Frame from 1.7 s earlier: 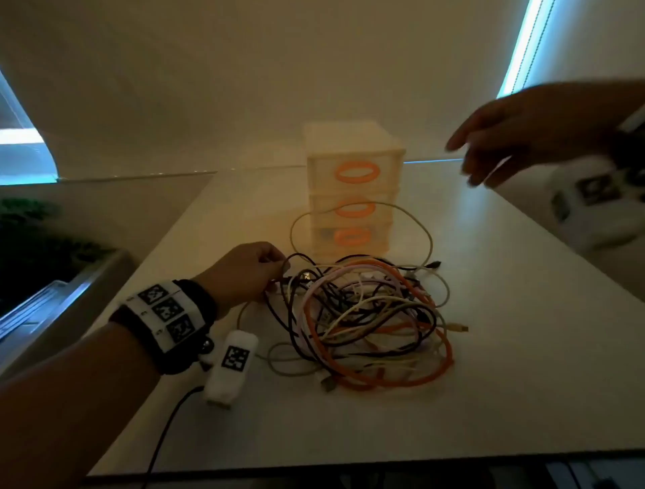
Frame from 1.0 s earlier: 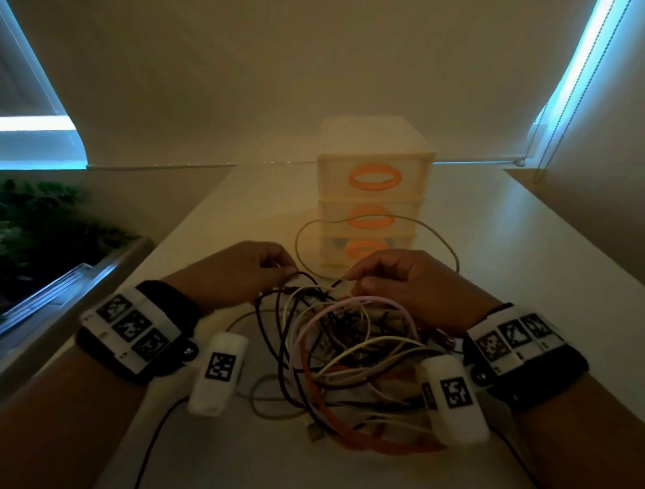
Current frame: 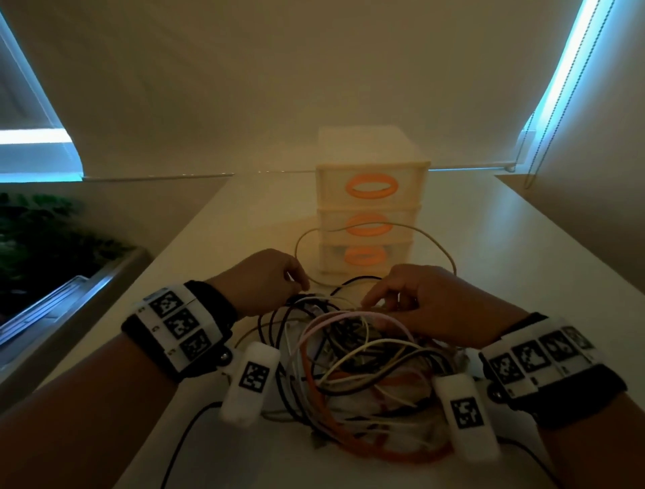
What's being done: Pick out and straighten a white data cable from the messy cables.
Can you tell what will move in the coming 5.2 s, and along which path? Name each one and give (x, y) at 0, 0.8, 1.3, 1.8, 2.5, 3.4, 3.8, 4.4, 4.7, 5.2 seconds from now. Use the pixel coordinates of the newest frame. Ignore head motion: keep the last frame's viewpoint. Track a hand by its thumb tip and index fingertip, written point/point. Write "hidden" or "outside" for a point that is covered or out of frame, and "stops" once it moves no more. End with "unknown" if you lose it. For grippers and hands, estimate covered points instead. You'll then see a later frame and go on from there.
off-white data cable: hidden (321, 301) (292, 241) (316, 229) (297, 221) (271, 238) (263, 181) (243, 219) (261, 248) (257, 195)
tangled bunch of colored cables: (361, 373) (369, 372) (361, 369) (366, 363) (355, 354) (360, 353) (357, 352) (376, 352) stops
left hand: (302, 281)/(308, 288) (326, 304)/(312, 312) (274, 188)/(271, 189) (298, 143)/(300, 149) (223, 98)/(240, 134) (295, 176)/(340, 213) (222, 132)/(278, 134) (252, 158)/(298, 209) (271, 192)/(315, 226) (231, 134)/(291, 135)
right hand: (372, 325)/(366, 304) (369, 318)/(368, 313) (371, 317)/(361, 306) (313, 214)/(304, 218) (324, 249)/(324, 272) (301, 168)/(310, 185) (289, 217)/(302, 250) (315, 220)/(329, 244) (285, 181)/(304, 213) (299, 231)/(312, 259)

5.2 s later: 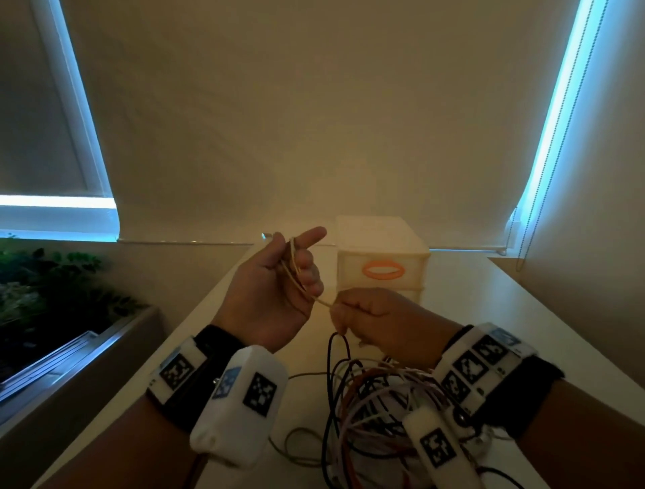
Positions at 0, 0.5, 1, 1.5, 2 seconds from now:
off-white data cable: (299, 277) (306, 281) (282, 304) (310, 269) (325, 284)
left hand: (285, 232)/(327, 233) (291, 233)/(336, 249) (270, 262)/(308, 275) (303, 226)/(347, 232) (320, 242)/(364, 268)
right hand: (331, 308)/(339, 332) (341, 301)/(349, 323) (299, 271)/(305, 296) (335, 311)/(343, 333) (334, 281)/(338, 295)

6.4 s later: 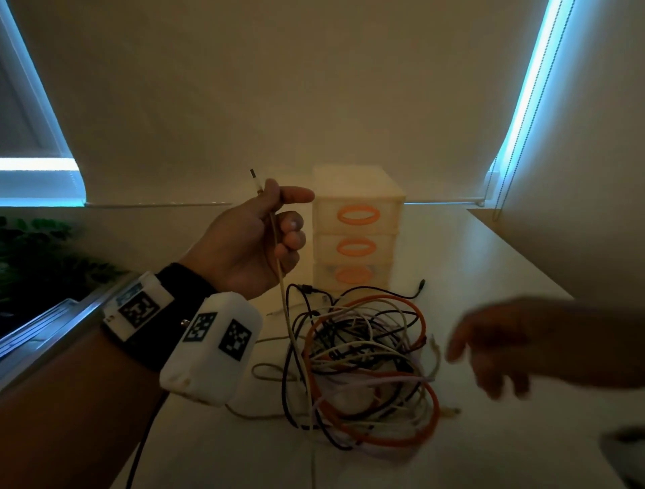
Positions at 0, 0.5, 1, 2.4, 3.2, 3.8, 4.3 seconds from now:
off-white data cable: (293, 338) (297, 377) (290, 388) (306, 420) (301, 375) (282, 382) (281, 389)
white USB cable: hidden hidden (338, 298) (320, 214) (295, 243) (287, 251) (284, 261)
tangled bunch of colored cables: (361, 363) (361, 363) (353, 371) (365, 362) (354, 363) (367, 339) (371, 345)
left hand: (276, 177)/(311, 195) (294, 187)/(322, 202) (297, 202)/(324, 226) (322, 209)/(343, 214) (259, 182)/(278, 199) (298, 214)/(300, 238) (286, 222)/(316, 240)
right hand: (452, 352)/(443, 361) (348, 270)/(342, 273) (338, 304)/(349, 298) (319, 222)/(320, 228) (319, 268)/(315, 277) (309, 244)/(322, 241) (299, 203)/(313, 218)

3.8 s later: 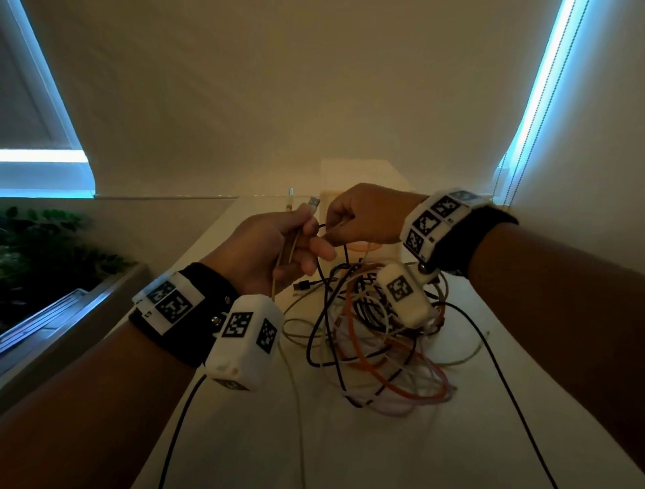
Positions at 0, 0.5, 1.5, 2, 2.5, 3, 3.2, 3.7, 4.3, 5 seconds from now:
off-white data cable: (290, 373) (289, 380) (278, 354) (274, 368) (288, 389) (291, 386) (289, 382) (289, 381) (269, 336) (276, 325)
white USB cable: (295, 245) (292, 254) (302, 250) (293, 267) (282, 245) (289, 223) (288, 218) (292, 216) (265, 186) (278, 191)
tangled bunch of colored cables: (375, 333) (379, 339) (372, 334) (372, 335) (353, 347) (354, 353) (357, 346) (351, 333) (347, 337) (345, 333)
left hand: (307, 207)/(309, 232) (294, 216)/(324, 235) (285, 199)/(319, 209) (301, 226)/(326, 247) (269, 215)/(296, 230) (256, 202)/(286, 208) (258, 198)/(286, 202) (258, 191)/(289, 195) (215, 151)/(246, 152) (237, 156)/(273, 161)
right hand: (317, 238)/(330, 235) (308, 197)/(321, 212) (324, 234)/(328, 254) (308, 220)/(319, 238) (301, 236)/(302, 242) (318, 275)/(314, 263) (326, 257)/(320, 257) (329, 249)/(331, 251) (320, 255)/(326, 263) (316, 245)/(314, 249)

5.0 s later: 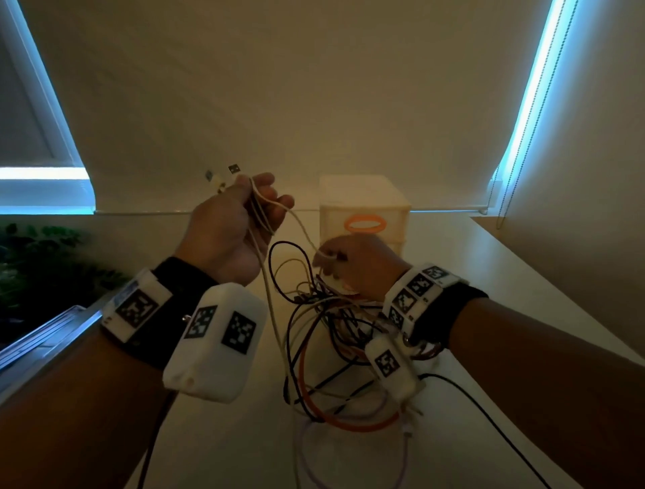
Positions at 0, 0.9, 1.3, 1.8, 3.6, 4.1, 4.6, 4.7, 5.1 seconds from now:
off-white data cable: (279, 341) (264, 317) (293, 340) (279, 327) (216, 335) (276, 308) (290, 341) (291, 340) (280, 325)
white USB cable: (280, 209) (313, 250) (286, 229) (248, 202) (214, 208) (299, 254) (323, 321) (319, 323) (316, 271)
tangled bunch of colored cables: (348, 348) (346, 340) (341, 351) (346, 329) (392, 334) (390, 344) (388, 332) (387, 331) (384, 336)
left hand: (241, 176)/(276, 180) (312, 219)/(314, 252) (282, 192)/(288, 212) (214, 177)/(215, 184) (177, 180)/(168, 193) (285, 206)/(298, 227) (327, 248)/(331, 274) (335, 252)/(332, 278) (313, 237)/(317, 259)
right hand: (318, 260)/(315, 264) (313, 241)/(315, 239) (306, 280)/(320, 281) (342, 269)/(340, 274) (386, 295)/(374, 270) (354, 304)/(350, 290) (358, 287)/(353, 277) (358, 284)/(354, 275) (362, 287)/(355, 282)

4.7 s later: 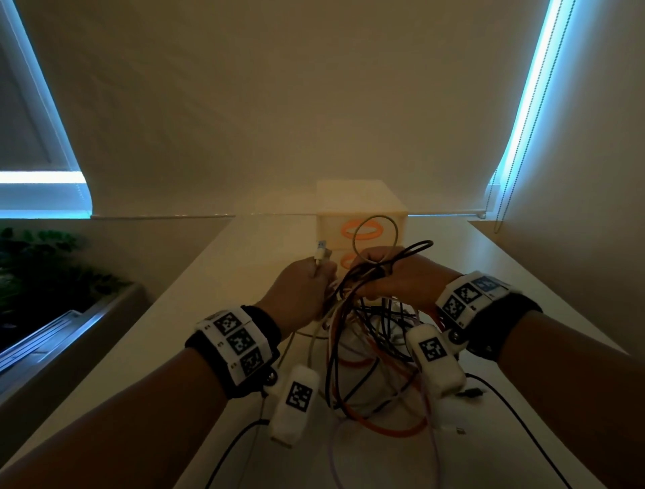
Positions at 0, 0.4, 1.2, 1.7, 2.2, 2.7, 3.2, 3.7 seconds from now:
off-white data cable: (286, 348) (275, 332) (261, 295) (264, 322) (253, 333) (266, 335) (259, 342) (281, 382)
white USB cable: (315, 331) (312, 277) (281, 267) (280, 215) (282, 259) (265, 231) (291, 257) (295, 231)
tangled bunch of colored cables: (381, 343) (378, 349) (371, 359) stops
left hand: (331, 258)/(329, 285) (310, 243)/(313, 266) (279, 196)/(292, 224) (255, 154)/(268, 172) (295, 217)/(319, 238) (248, 195)/(285, 195) (302, 222)/(330, 241) (283, 208)/(313, 212)
right hand: (355, 291)/(351, 281) (358, 294)/(351, 288) (404, 224)/(394, 217) (292, 239)/(291, 277) (321, 214)/(324, 235) (280, 258)/(287, 283) (324, 227)/(324, 242) (305, 222)/(307, 244)

